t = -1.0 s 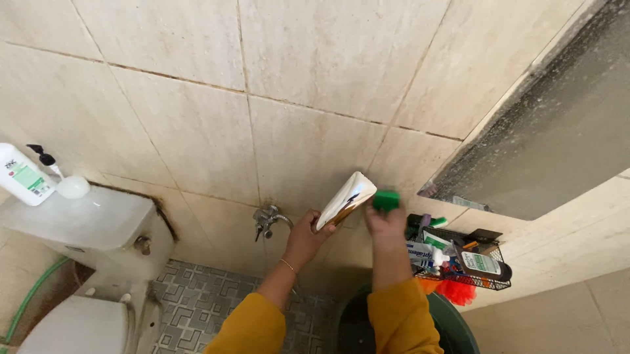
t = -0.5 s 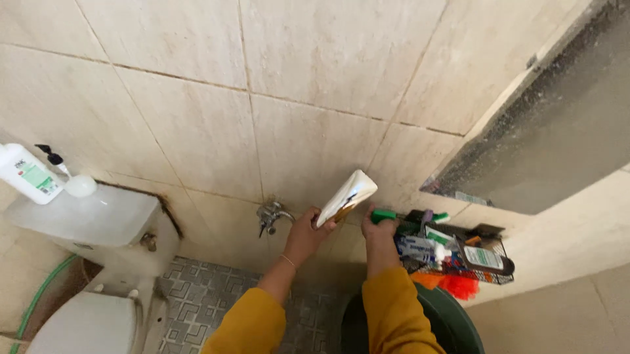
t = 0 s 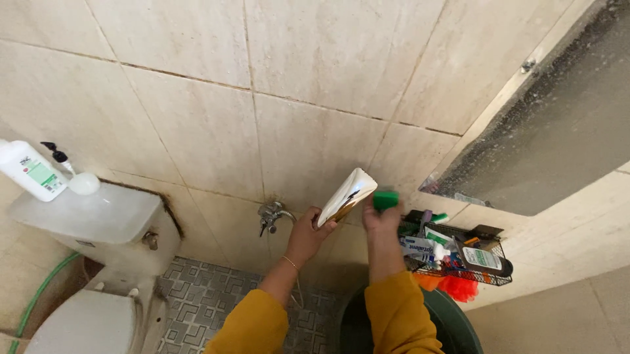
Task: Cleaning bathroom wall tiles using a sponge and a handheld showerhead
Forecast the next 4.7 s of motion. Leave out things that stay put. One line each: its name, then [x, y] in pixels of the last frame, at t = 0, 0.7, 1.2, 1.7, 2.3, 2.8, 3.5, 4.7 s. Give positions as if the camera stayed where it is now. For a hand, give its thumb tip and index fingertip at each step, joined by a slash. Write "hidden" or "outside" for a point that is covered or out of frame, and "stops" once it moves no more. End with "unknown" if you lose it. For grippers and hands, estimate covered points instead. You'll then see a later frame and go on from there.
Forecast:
chrome handheld showerhead: [345, 198] [292, 200] [279, 202] [285, 199] [297, 191] [240, 189] [148, 234] [13, 252]
green scrubbing sponge: [385, 201] [332, 192] [319, 208] [318, 215] [339, 197] [298, 179] [236, 187] [111, 224]
left hand: [337, 224]/[324, 220] [288, 226]/[277, 226] [276, 224]/[267, 227] [280, 222]/[273, 225] [290, 215]/[283, 216] [239, 215]/[238, 219] [152, 258]/[155, 262] [27, 270]/[35, 272]
right hand: [398, 198]/[387, 194] [342, 189]/[333, 187] [329, 202]/[320, 201] [328, 208]/[319, 208] [350, 193]/[339, 193] [308, 171]/[300, 174] [250, 190]/[246, 182] [119, 236]/[120, 218]

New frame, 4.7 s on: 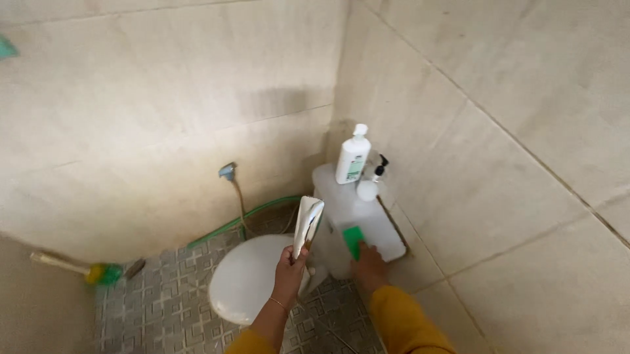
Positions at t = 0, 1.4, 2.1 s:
chrome handheld showerhead: [307, 226] [217, 280] [233, 301]
green scrubbing sponge: [354, 242] [231, 229] [254, 271]
left hand: [304, 249]/[303, 248] [225, 309]/[215, 318] [239, 334]/[235, 327]
right hand: [352, 258]/[362, 241] [226, 245]/[245, 232] [251, 269]/[254, 269]

